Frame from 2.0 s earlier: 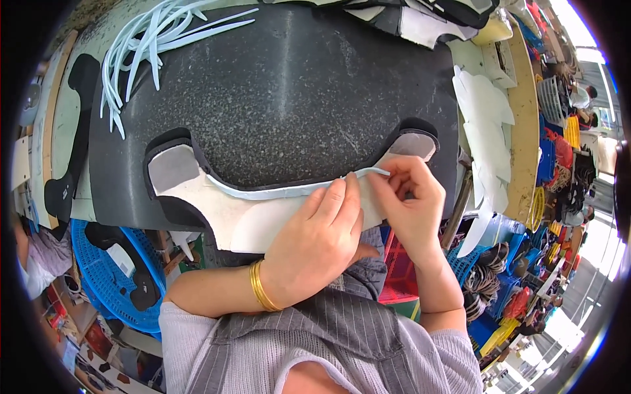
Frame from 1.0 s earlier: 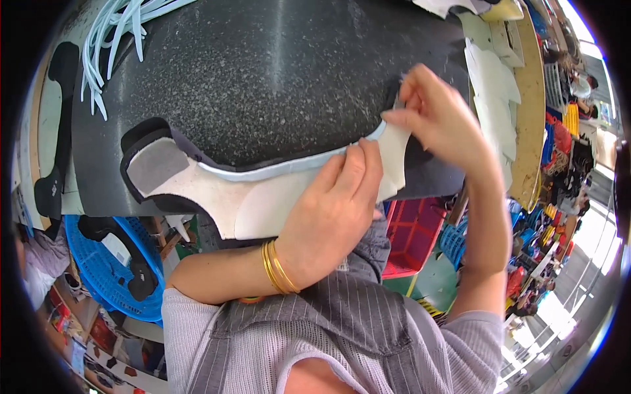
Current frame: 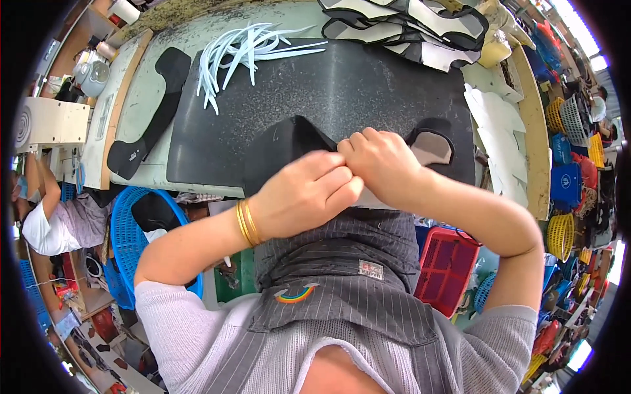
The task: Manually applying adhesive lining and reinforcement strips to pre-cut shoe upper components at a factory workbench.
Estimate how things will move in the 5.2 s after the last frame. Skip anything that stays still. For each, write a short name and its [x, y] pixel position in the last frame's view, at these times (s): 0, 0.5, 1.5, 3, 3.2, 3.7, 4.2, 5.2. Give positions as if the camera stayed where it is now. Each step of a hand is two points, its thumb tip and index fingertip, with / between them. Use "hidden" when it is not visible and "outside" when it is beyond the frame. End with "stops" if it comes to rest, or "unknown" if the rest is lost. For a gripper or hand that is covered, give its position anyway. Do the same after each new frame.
black shoe upper with white lining: [345, 172] [361, 164] [350, 159] [346, 173] [350, 170] [349, 178] [358, 176] [348, 156]
left hand: [338, 200]/[348, 186] [328, 160]/[334, 148] [334, 152]/[331, 141] [313, 189]/[330, 156] [336, 201]/[348, 174] [333, 207]/[350, 179] [379, 195]/[379, 169] [395, 160]/[393, 153]
right hand: [358, 166]/[354, 154] [384, 166]/[380, 143] [375, 145]/[372, 139] [374, 201]/[367, 174] [376, 196]/[368, 173] [381, 211]/[374, 195] [404, 214]/[401, 201] [385, 203]/[403, 157]

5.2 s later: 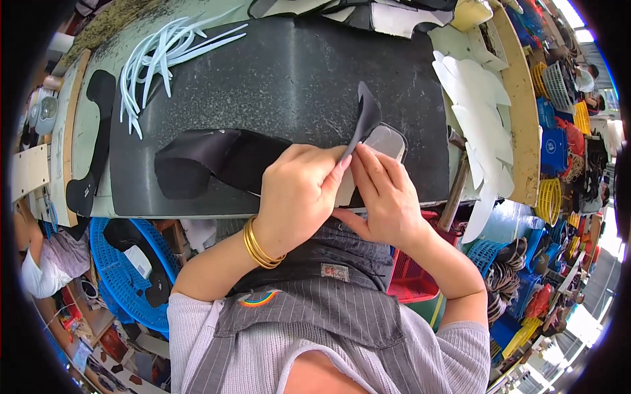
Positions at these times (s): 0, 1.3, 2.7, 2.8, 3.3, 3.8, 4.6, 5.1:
black shoe upper with white lining: [286, 165] [296, 187] [292, 156] [283, 158] [295, 150] [298, 205] [307, 185] [307, 183]
left hand: [342, 166]/[341, 155] [351, 194]/[363, 156] [251, 220]/[260, 197] [209, 213]/[215, 182] [212, 172]/[205, 149] [229, 198]/[227, 176] [224, 209]/[230, 194] [229, 215]/[231, 197]
right hand: [339, 211]/[357, 155] [373, 134]/[383, 124] [261, 223]/[263, 165] [257, 218]/[256, 162] [258, 157]/[277, 159] [265, 223]/[259, 204] [269, 217]/[246, 180] [270, 213]/[253, 177]

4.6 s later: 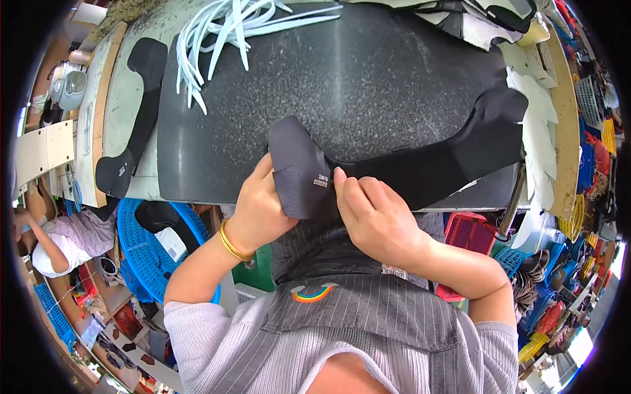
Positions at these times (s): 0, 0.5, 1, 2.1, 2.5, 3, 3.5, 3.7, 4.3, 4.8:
black shoe upper with white lining: [399, 180] [401, 178] [405, 176] [407, 169] [403, 168] [403, 169] [405, 174] [406, 174] [408, 179] [411, 176]
left hand: [301, 197]/[316, 181] [306, 204]/[317, 184] [307, 196]/[319, 175] [311, 130]/[298, 142] [310, 148]/[296, 139] [307, 141]/[300, 131] [312, 149]/[312, 138] [304, 140]/[305, 114] [291, 149]/[285, 141] [306, 165]/[305, 135]
right hand: [354, 209]/[339, 169] [360, 205]/[351, 166] [360, 207]/[348, 179] [333, 197]/[320, 153] [332, 194]/[322, 156] [333, 195]/[322, 149] [336, 199]/[323, 154] [336, 202]/[322, 155] [344, 204]/[320, 153] [346, 206]/[313, 170]

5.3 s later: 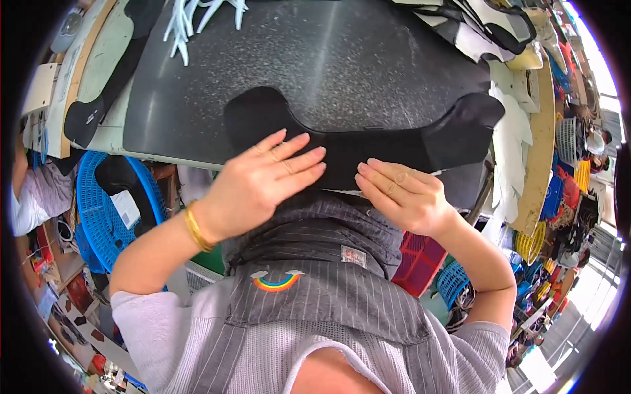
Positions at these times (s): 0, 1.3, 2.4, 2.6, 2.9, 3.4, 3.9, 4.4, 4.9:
black shoe upper with white lining: [355, 158] [369, 146] [432, 127] [441, 137] [451, 171] [432, 183] hidden [125, 42] [124, 52]
left hand: [287, 184]/[319, 166] [337, 180]/[370, 161] [388, 183]/[399, 152] [380, 163]/[388, 154] [403, 170]/[385, 188] [376, 250]/[390, 214] [54, 100]/[50, 131] [123, 58]/[122, 56] outside
right hand: [369, 196]/[364, 179] [392, 200]/[438, 143] [372, 206]/[385, 198] [378, 232]/[401, 222] [374, 264]/[400, 251] [408, 261]/[417, 249] [433, 191]/[421, 202] [493, 106]/[484, 119] [443, 5]/outside

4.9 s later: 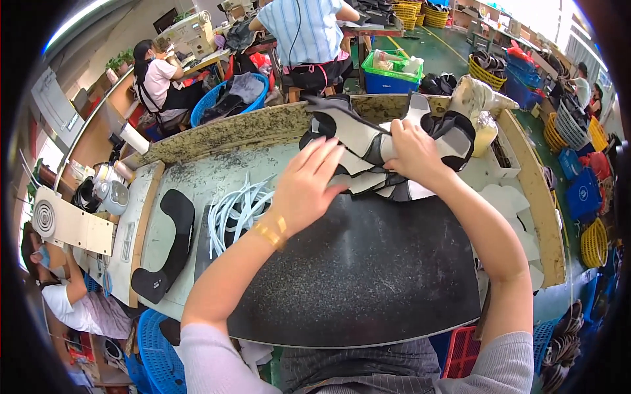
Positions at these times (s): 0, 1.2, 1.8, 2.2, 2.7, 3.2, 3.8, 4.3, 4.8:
black shoe upper with white lining: [383, 144] [368, 316] [365, 315] [368, 314] [349, 321] stops
white notched reinforcement piece: hidden hidden hidden hidden hidden [473, 225] [517, 269] [391, 347] [379, 347]
left hand: [343, 190]/[342, 150] [349, 313]/[344, 293] [354, 314]/[349, 292] [353, 313]/[349, 292] [361, 297]/[373, 272] [462, 224]/[472, 217] [493, 286]/[493, 270] [353, 359]/[369, 348] [344, 362]/[356, 349]
right hand: [389, 162]/[395, 135] [376, 321]/[376, 311] [378, 308]/[379, 305] [389, 373]/[390, 369] [431, 374]/[423, 364] [483, 242]/[488, 237] [507, 307]/[511, 298] [435, 336]/[437, 332] [497, 240]/[502, 224]

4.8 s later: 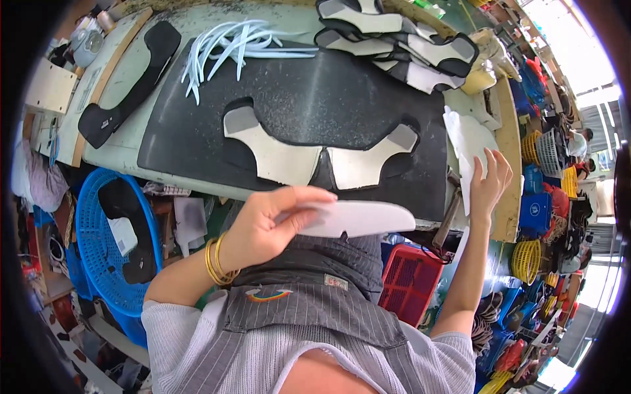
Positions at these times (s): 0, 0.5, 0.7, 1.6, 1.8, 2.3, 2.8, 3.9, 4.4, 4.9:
black shoe upper with white lining: [324, 166] [324, 166] [324, 166] [324, 166] [328, 179] [327, 169] [323, 177] stops
white notched reinforcement piece: [345, 218] [319, 153] [316, 167] [340, 171] [339, 176] [338, 162] [331, 175] [317, 173] stops
light blue foam strip: hidden hidden hidden hidden hidden hidden hidden [265, 65] [378, 15] [422, 130]
left hand: [311, 219]/[332, 201] [251, 135]/[287, 132] [288, 169]/[282, 142] [310, 206]/[332, 168] [313, 193]/[332, 159] [296, 163]/[317, 143] [296, 197]/[311, 185] [265, 63]/[269, 55] [285, 132]/[288, 109] [350, 158]/[374, 106]
right hand: [474, 160]/[483, 148] [359, 160]/[351, 152] [352, 169]/[351, 142] [352, 182]/[348, 158] [338, 195]/[336, 155] [352, 174]/[346, 151] [347, 208]/[335, 180] [309, 78]/[317, 74] [434, 102]/[433, 88] [399, 136]/[382, 147]

